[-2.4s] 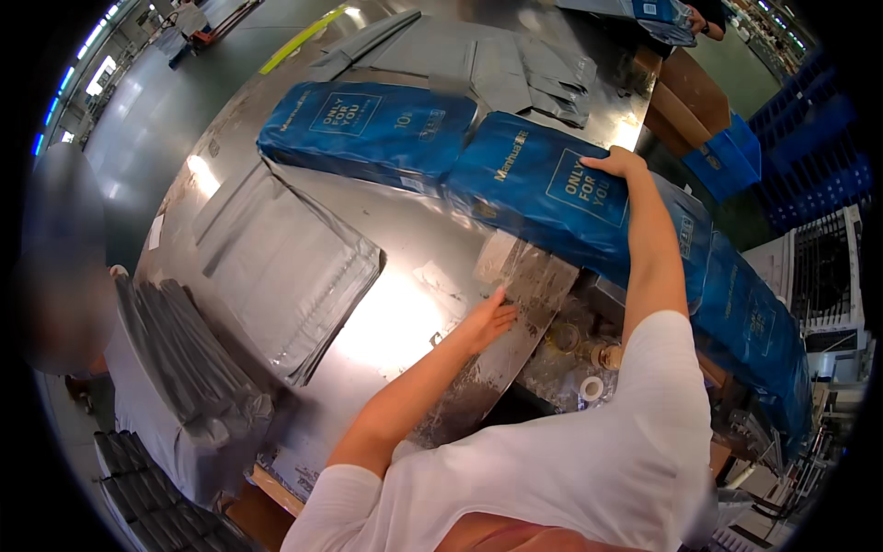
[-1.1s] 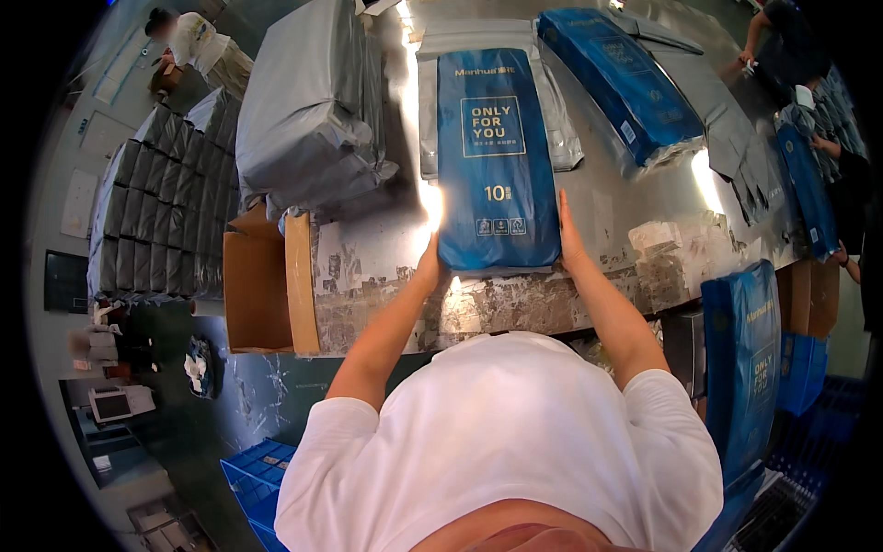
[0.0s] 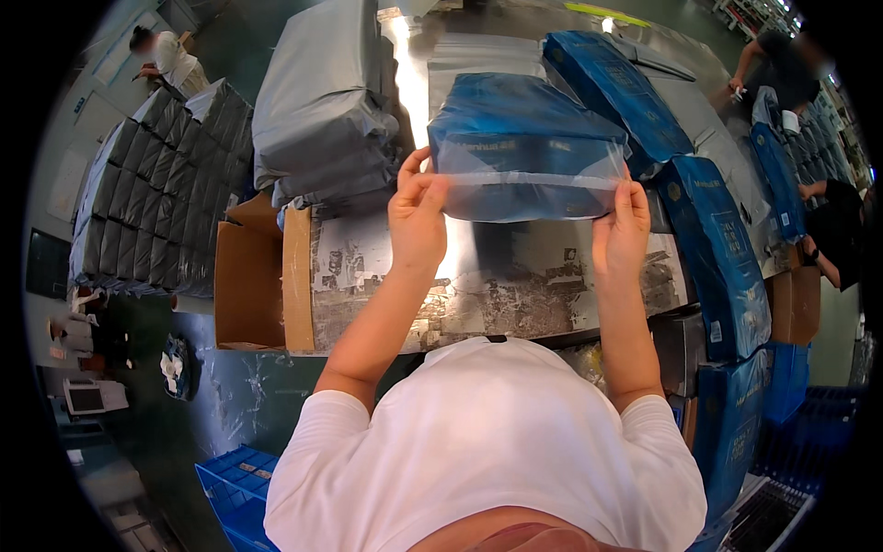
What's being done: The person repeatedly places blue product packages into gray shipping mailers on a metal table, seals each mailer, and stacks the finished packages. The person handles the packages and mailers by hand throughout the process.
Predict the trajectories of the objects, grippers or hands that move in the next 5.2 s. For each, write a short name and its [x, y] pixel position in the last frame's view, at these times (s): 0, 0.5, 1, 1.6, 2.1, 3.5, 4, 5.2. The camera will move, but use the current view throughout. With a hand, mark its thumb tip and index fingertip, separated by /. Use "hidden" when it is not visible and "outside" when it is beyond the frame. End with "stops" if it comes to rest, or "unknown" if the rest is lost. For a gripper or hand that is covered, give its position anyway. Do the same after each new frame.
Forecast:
blue Manhua product package: [524, 138] [512, 148] [507, 213] [507, 183] [507, 183] hidden hidden hidden
gray plastic shipping mailer: [483, 62] [483, 62] [483, 62] [495, 66] [493, 59] [480, 150] [474, 165] [524, 144]
left hand: [441, 181]/[447, 184] [415, 222]/[430, 230] [444, 262]/[451, 269] [440, 140]/[440, 140] [442, 161]/[441, 159] [461, 279]/[461, 286] [466, 275]/[472, 272] [452, 278]/[456, 282]
right hand: [625, 185]/[614, 184] [622, 238]/[605, 238] [573, 248]/[564, 250] [545, 136]/[551, 139] [550, 162]/[552, 164] [529, 261]/[535, 255] [460, 272]/[459, 267] [445, 272]/[449, 272]

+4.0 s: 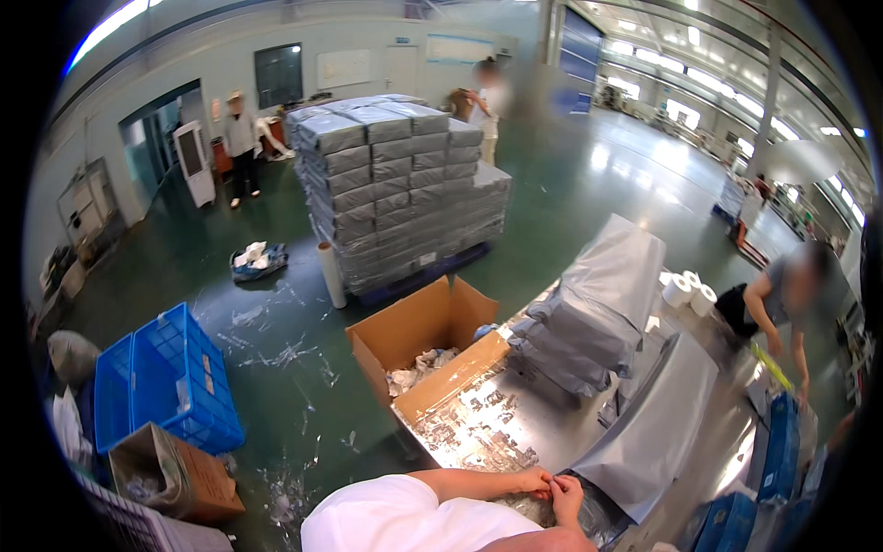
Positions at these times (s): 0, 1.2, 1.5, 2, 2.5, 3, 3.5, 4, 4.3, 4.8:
blue Manhua product package: [724, 524] [724, 524] [724, 524] [724, 524] [724, 524] [724, 524] [724, 524] [724, 524] [724, 524] [745, 525]
gray plastic shipping mailer: [648, 431] [674, 438] [669, 437] [662, 438] [635, 437] [637, 469] [653, 455] [673, 442] [694, 389] [578, 232]
left hand: [551, 487]/[556, 488] [542, 480]/[541, 485] [534, 475]/[532, 479] [540, 478]/[542, 482] [518, 480]/[514, 485] [574, 452]/[588, 457] [583, 431]/[572, 442] [619, 421]/[614, 428] [623, 337]/[620, 334] [454, 232]/[450, 224]
right hand: [555, 482]/[558, 479] [552, 474]/[553, 476] [542, 470]/[545, 469] [546, 473]/[545, 472] outside [650, 543]/[653, 523] [656, 509]/[642, 517] [659, 490]/[651, 490] [705, 428]/[698, 414] [738, 499]/[746, 502]

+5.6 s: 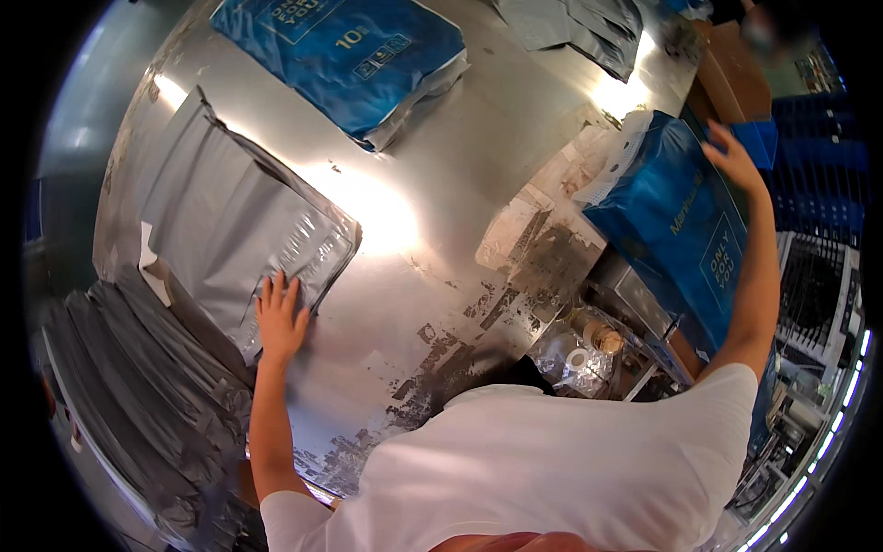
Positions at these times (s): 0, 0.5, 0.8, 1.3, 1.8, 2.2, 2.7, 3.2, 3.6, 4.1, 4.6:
blue Manhua product package: [683, 241] [581, 240] [441, 131] [345, 50] [303, 18] stops
blue Manhua product package: [757, 389] [757, 389] [757, 389] [757, 389] [757, 389] [706, 320] [395, 476] [318, 332] [275, 248] [250, 364] [216, 413]
left hand: [301, 309]/[291, 280] [530, 310]/[519, 285] [220, 142]/[276, 109] [310, 126]/[290, 109] [289, 176]/[282, 157] [353, 363]/[349, 349] [288, 308]/[306, 269] [249, 339]/[268, 320] [269, 338]/[288, 317] [298, 450]/[272, 424] [211, 461]/[214, 455]
right hand: [702, 149]/[706, 126] [585, 218]/[607, 177] outside [389, 58]/outside [368, 110]/[357, 79] [663, 278]/[666, 267] [245, 522]/[234, 519] [360, 298]/[354, 276] [352, 250]/[346, 231] [360, 374]/[334, 313] [279, 394]/[282, 403]

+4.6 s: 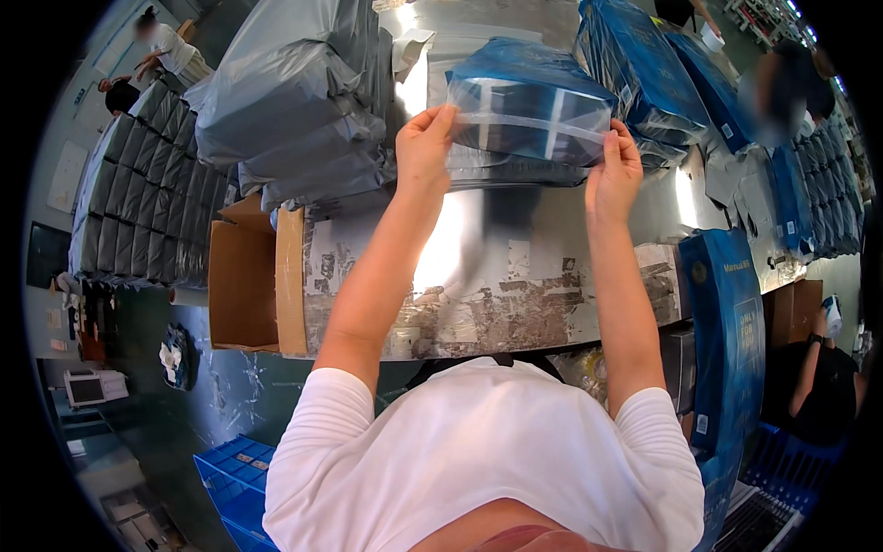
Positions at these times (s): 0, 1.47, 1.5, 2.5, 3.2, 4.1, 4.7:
blue Manhua product package: [531, 103] [504, 240] [504, 240] hidden hidden hidden hidden
gray plastic shipping mailer: [469, 34] [493, 88] [497, 89] [501, 157] [510, 187] [503, 173] [500, 167]
left hand: [449, 106]/[454, 110] [442, 137]/[443, 135] [441, 138]/[443, 134] [438, 275]/[433, 278] [441, 300]/[445, 301] [435, 265]/[441, 259] [433, 218]/[430, 217]
right hand: [615, 136]/[609, 139] [554, 134]/[557, 133] [557, 134]/[560, 133] [577, 274]/[580, 274] [456, 298]/[459, 292] [579, 266]/[582, 267] [557, 226]/[555, 223]

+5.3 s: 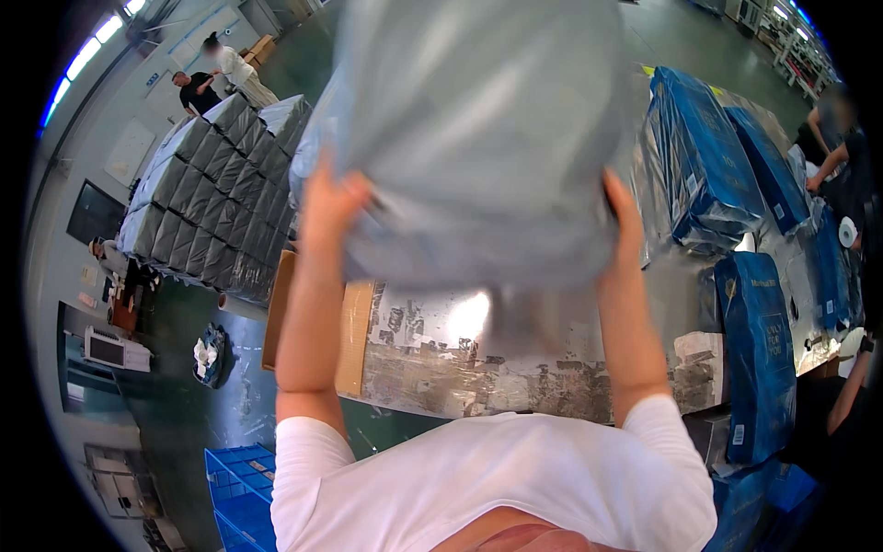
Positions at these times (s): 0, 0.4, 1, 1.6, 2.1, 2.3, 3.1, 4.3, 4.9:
blue Manhua product package: [756, 352] [756, 352] [754, 338] [796, 212] [738, 131] [729, 147] stops
blue Manhua product package: [742, 504] [742, 504] [742, 504] [742, 504] [742, 504] [742, 504] [733, 497] [673, 184] [609, 231]
gray plastic shipping mailer: [476, 138] [337, 70] [318, 96] stops
left hand: [355, 176]/[350, 141] [229, 135]/[238, 123] [732, 349]/[713, 352] [773, 105]/[769, 121] [642, 146]/[642, 129] [552, 260]/[557, 239] [567, 232]/[568, 208] [558, 286]/[567, 255] [563, 324]/[568, 319]
right hand: [610, 180]/[580, 163] [527, 189]/[517, 169] [782, 349]/[781, 370] [842, 181]/[841, 177] [733, 181]/[744, 165] [723, 366]/[729, 341] [736, 448]/[736, 444] [635, 108]/[630, 118] [674, 286]/[661, 283]

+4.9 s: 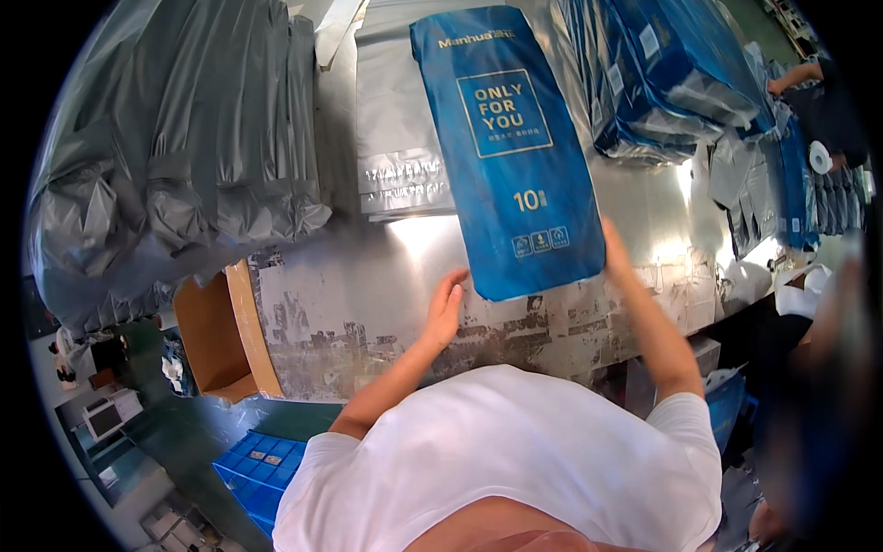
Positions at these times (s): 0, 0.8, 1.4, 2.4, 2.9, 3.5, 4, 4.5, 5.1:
blue Manhua product package: [508, 152] [459, 248] [450, 260] [450, 260] [450, 260] [450, 260] hidden hidden hidden
gray plastic shipping mailer: [393, 117] [393, 117] [393, 117] [410, 106] [385, 125] [442, 202] [428, 209] [412, 280] [358, 386]
left hand: [456, 286]/[464, 275] [327, 283]/[343, 291] [374, 299]/[385, 305] [376, 172]/[370, 166] [377, 171]/[377, 165] [390, 346]/[393, 340] [395, 343]/[392, 342] [408, 333]/[403, 340] [400, 347]/[405, 350]
right hand: [604, 221]/[586, 214] [598, 296]/[572, 295] [560, 295]/[549, 302] [512, 133]/[515, 131] [530, 160]/[528, 154] [540, 336]/[541, 332] [551, 326]/[558, 323] [456, 268]/[459, 256] [468, 334]/[467, 333]

